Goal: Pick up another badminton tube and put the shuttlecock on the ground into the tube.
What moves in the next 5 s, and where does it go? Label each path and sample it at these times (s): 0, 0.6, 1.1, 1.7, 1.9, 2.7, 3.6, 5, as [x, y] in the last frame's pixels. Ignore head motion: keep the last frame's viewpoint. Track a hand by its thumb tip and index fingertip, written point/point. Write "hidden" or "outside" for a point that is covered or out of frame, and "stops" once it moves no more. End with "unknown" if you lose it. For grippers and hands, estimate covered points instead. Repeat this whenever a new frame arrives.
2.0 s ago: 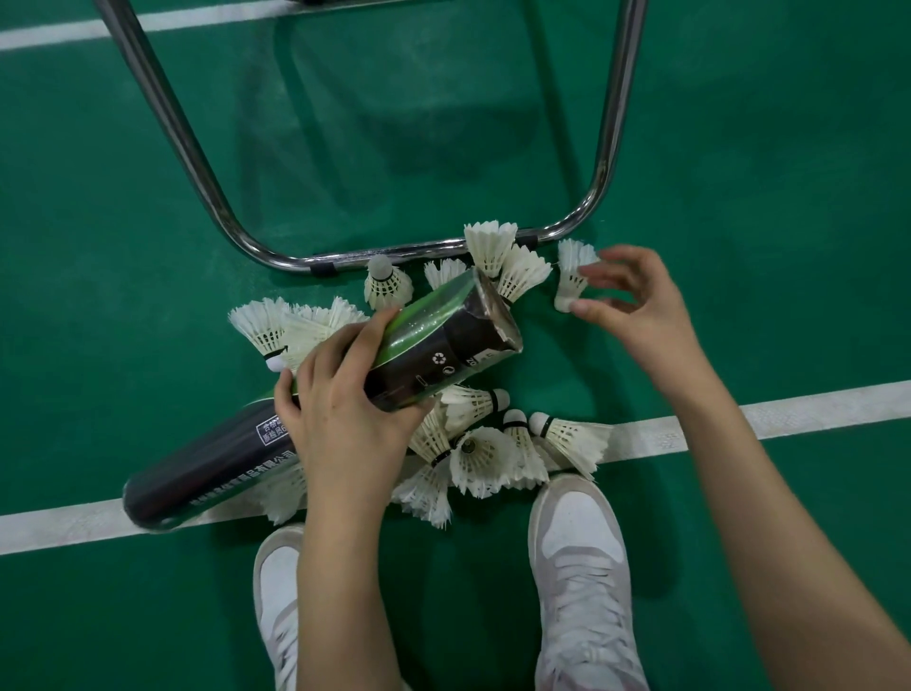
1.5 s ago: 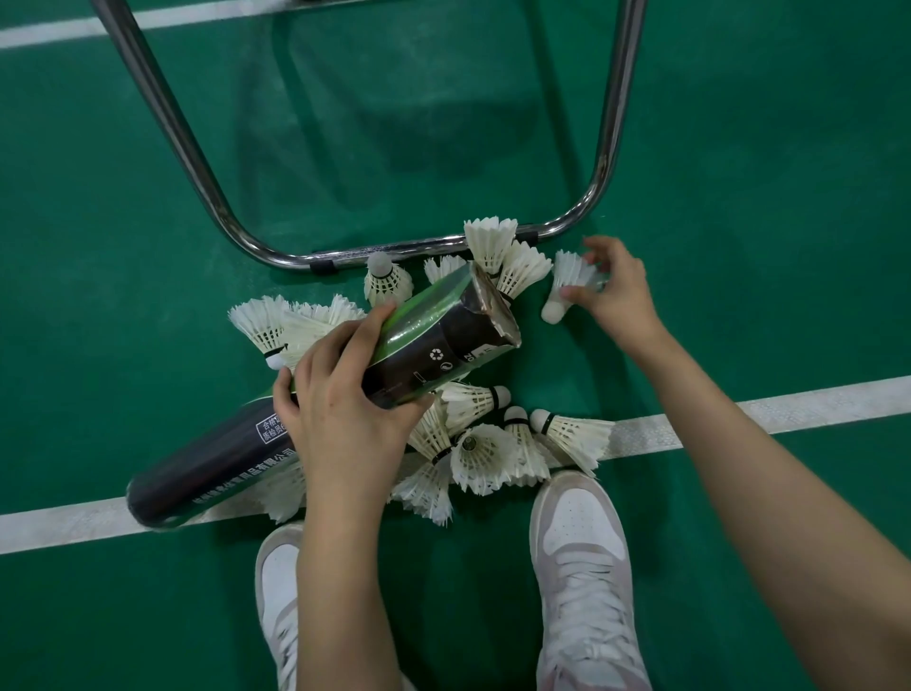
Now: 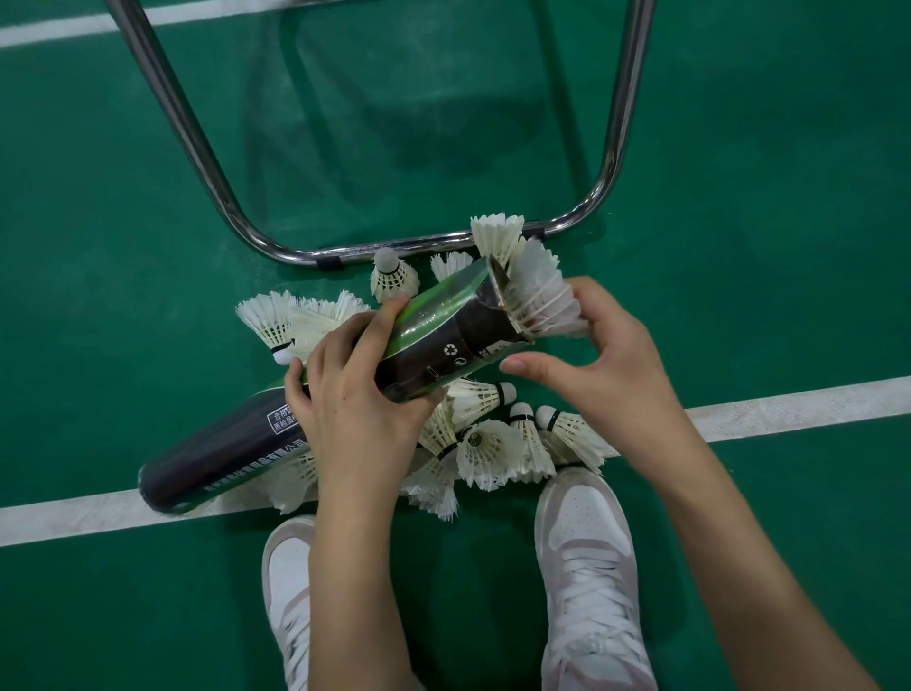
black and green shuttlecock tube: [335, 390] [350, 385] [356, 378] [347, 383] [347, 384] [331, 397] [331, 402] [344, 385]
all-white shuttlecock: [539, 292] [535, 314] hidden hidden hidden hidden hidden hidden
white shuttlecock with black band: [532, 260] [532, 260] [532, 260] [532, 260] [532, 260] [527, 269] [554, 281] hidden
left hand: [443, 390]/[400, 292] [455, 390]/[419, 293] [456, 384]/[422, 285] [455, 388]/[425, 290] [456, 389]/[426, 295] [439, 389]/[394, 299] [439, 397]/[400, 308] [452, 388]/[416, 295]
right hand: [490, 360]/[515, 301] [481, 371]/[513, 330] [484, 363]/[483, 322] [484, 366]/[489, 302] [490, 370]/[490, 308] [522, 274]/[540, 239] [573, 279]/[579, 269] [467, 365]/[503, 308]

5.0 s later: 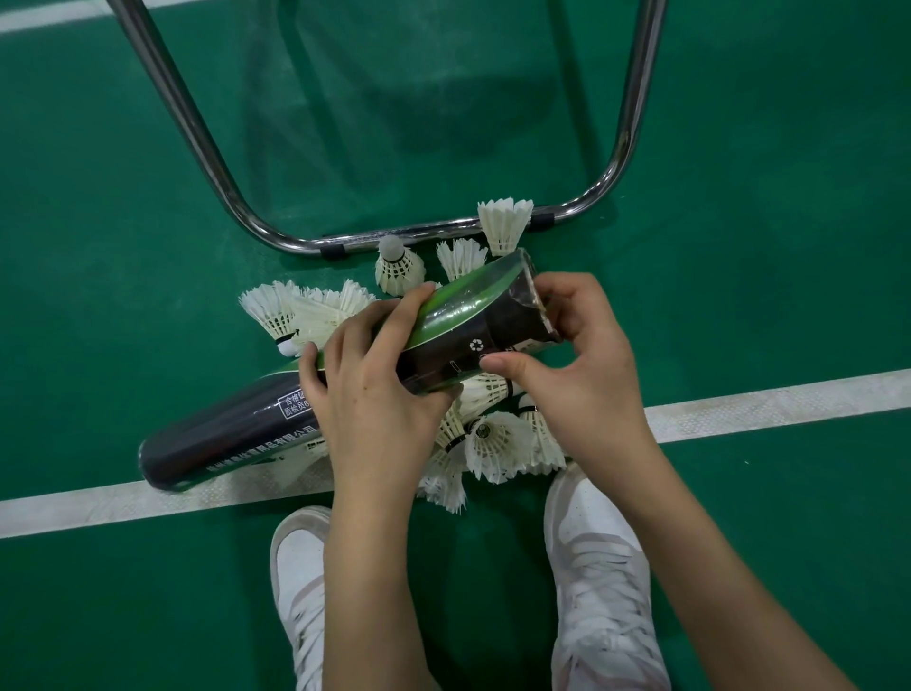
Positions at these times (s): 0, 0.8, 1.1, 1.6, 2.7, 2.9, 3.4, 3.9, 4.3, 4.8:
black and green shuttlecock tube: [349, 378] [348, 381] [330, 395] [305, 412] [314, 407] [316, 409] [316, 412] [335, 394] [336, 392] [342, 386]
white shuttlecock with black band: hidden hidden hidden hidden [563, 334] [574, 336] [587, 287] [518, 289] hidden hidden
left hand: [459, 379]/[422, 284] [458, 383]/[429, 286] [446, 387]/[404, 293] [419, 397]/[370, 308] [421, 393]/[369, 305] [423, 395]/[370, 307] [428, 399]/[382, 309] [445, 393]/[410, 299] [447, 391]/[411, 295] [452, 386]/[415, 292]
right hand: [475, 356]/[513, 297] [482, 355]/[491, 306] [525, 343]/[543, 299] [513, 340]/[517, 300] [560, 343]/[559, 282] [568, 337]/[576, 304] [594, 279]/[604, 284] [517, 311]/[523, 312] [476, 355]/[518, 307] [480, 345]/[496, 320]

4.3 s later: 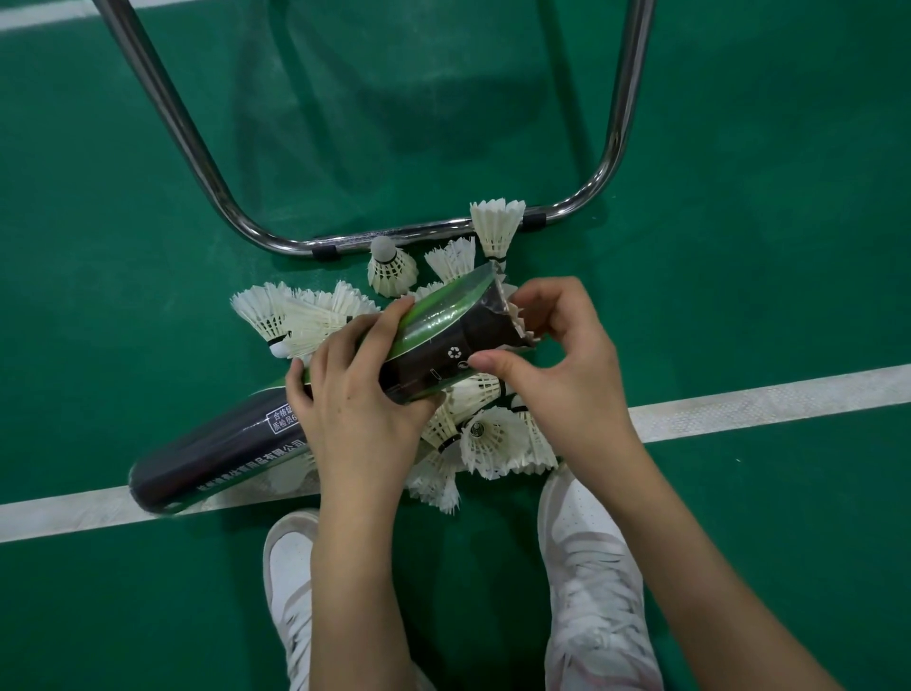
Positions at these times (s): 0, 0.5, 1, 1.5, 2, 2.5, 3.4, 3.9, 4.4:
black and green shuttlecock tube: [327, 393] [334, 388] [335, 392] [328, 399] [335, 398] [334, 400] [337, 393] [346, 387] [346, 385]
white shuttlecock with black band: [578, 425] [578, 425] [578, 425] [578, 425] [586, 422] [579, 394] [543, 307] stops
left hand: [440, 392]/[402, 296] [444, 387]/[406, 293] [444, 395]/[412, 296] [440, 398]/[401, 302] [448, 395]/[408, 295] [445, 397]/[407, 298] [449, 397]/[417, 300] [449, 396]/[421, 297] [454, 395]/[424, 296]
right hand: [466, 355]/[508, 307] [471, 345]/[486, 320] [474, 353]/[491, 323] [531, 370]/[539, 329] [589, 443]/[606, 408] [588, 403]/[591, 381] [507, 357]/[530, 283] [479, 355]/[525, 268] [482, 354]/[522, 267]

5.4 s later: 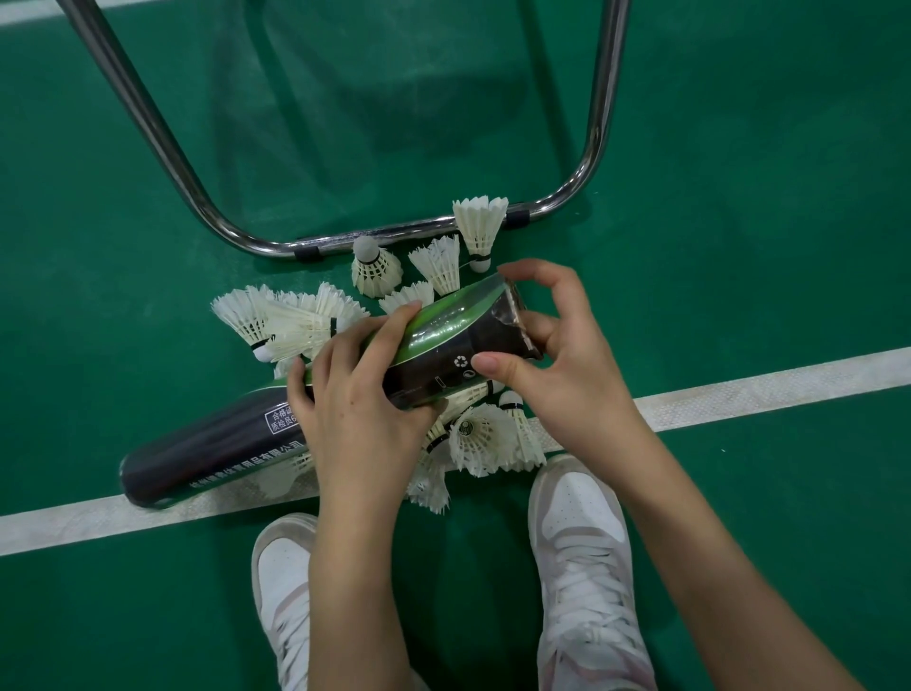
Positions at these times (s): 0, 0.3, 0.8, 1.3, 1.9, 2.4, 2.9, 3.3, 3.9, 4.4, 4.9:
black and green shuttlecock tube: [327, 396] [324, 399] [297, 412] [278, 419] [283, 416] [282, 413] [288, 413] [294, 405] [325, 379] [322, 369] [317, 375]
white shuttlecock with black band: hidden hidden [488, 310] [472, 325] [493, 314] [516, 329] [513, 285] [553, 259] [516, 284] hidden hidden
left hand: [441, 398]/[410, 300] [441, 401]/[410, 304] [406, 401]/[358, 309] [385, 404]/[329, 319] [388, 401]/[329, 316] [392, 399]/[336, 314] [403, 397]/[354, 307] [413, 394]/[374, 304] [436, 377]/[400, 283] [441, 367]/[407, 274] [432, 371]/[398, 281]
right hand: [466, 358]/[494, 274] [468, 358]/[482, 270] [503, 325]/[516, 272] [472, 350]/[466, 300] [481, 318]/[496, 291] [504, 315]/[527, 322] [514, 264]/[521, 270] [567, 245]/[565, 261] [442, 338]/[475, 290] [450, 334]/[478, 284] [444, 341]/[448, 274]

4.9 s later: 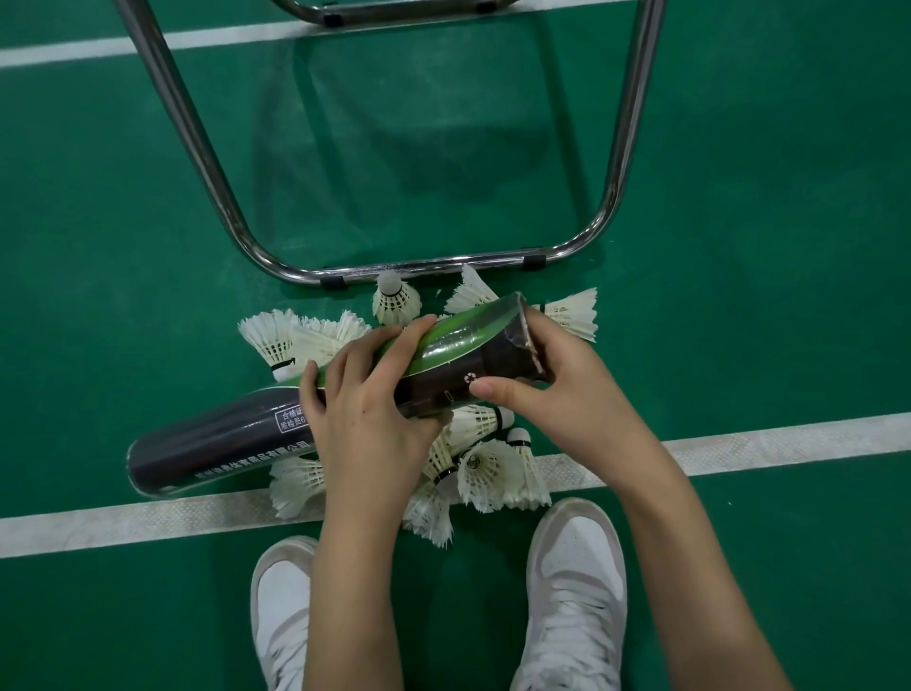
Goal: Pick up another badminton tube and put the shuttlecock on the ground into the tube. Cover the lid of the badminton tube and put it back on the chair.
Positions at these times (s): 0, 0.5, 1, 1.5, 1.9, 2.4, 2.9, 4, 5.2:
black and green shuttlecock tube: [339, 402] [331, 409] [319, 425] [312, 423] [328, 350] outside hidden hidden hidden
left hand: [447, 404]/[422, 318] [447, 411]/[423, 324] [428, 423]/[394, 336] [416, 417]/[375, 331] [461, 348]/[402, 215] unknown
right hand: [463, 379]/[472, 317] [467, 386]/[467, 327] [576, 350]/[591, 329] [577, 310]/[597, 290] [615, 183]/[648, 143] outside outside outside unknown

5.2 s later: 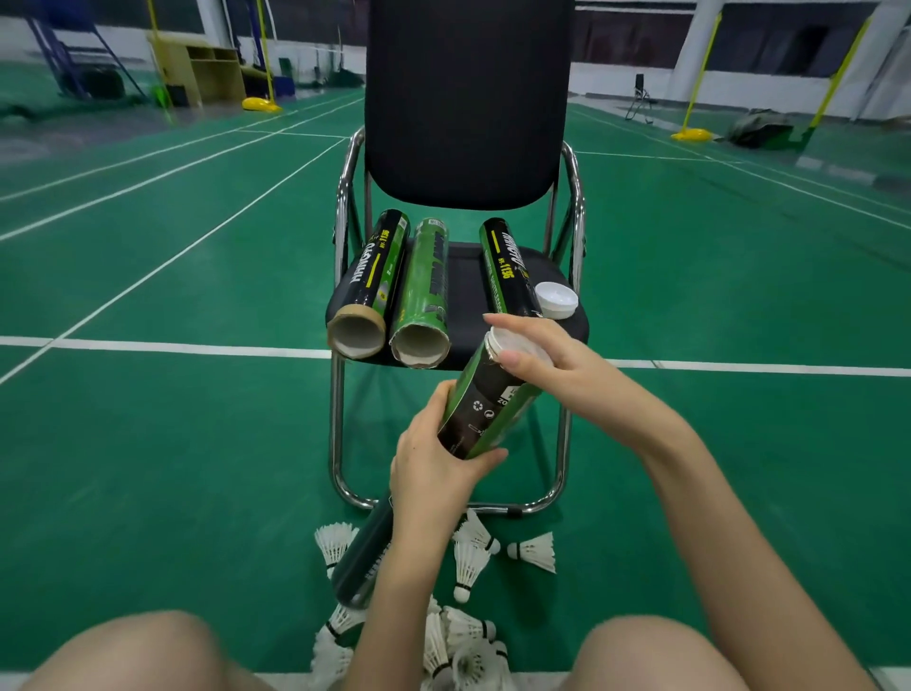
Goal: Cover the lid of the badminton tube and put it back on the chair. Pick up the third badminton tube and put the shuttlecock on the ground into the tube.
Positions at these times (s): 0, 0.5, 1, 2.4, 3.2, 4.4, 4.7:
black and green shuttlecock tube: [438, 463] [432, 480] [431, 460] [446, 248] [477, 269] [463, 291] [462, 291]
white plastic tube lid: [517, 346] [507, 355] [522, 343] [661, 279] [508, 331] [472, 349] [467, 350]
left hand: [511, 451]/[468, 383] [509, 460]/[463, 387] [511, 448]/[479, 373] [473, 309]/[495, 160] [448, 367]/[427, 302] [433, 391]/[417, 311] [432, 389]/[422, 310]
right hand: [496, 352]/[481, 318] [468, 408]/[476, 318] [477, 389]/[491, 293] [556, 370]/[633, 207] [470, 350]/[509, 296] [457, 367]/[480, 314] [440, 374]/[451, 318]

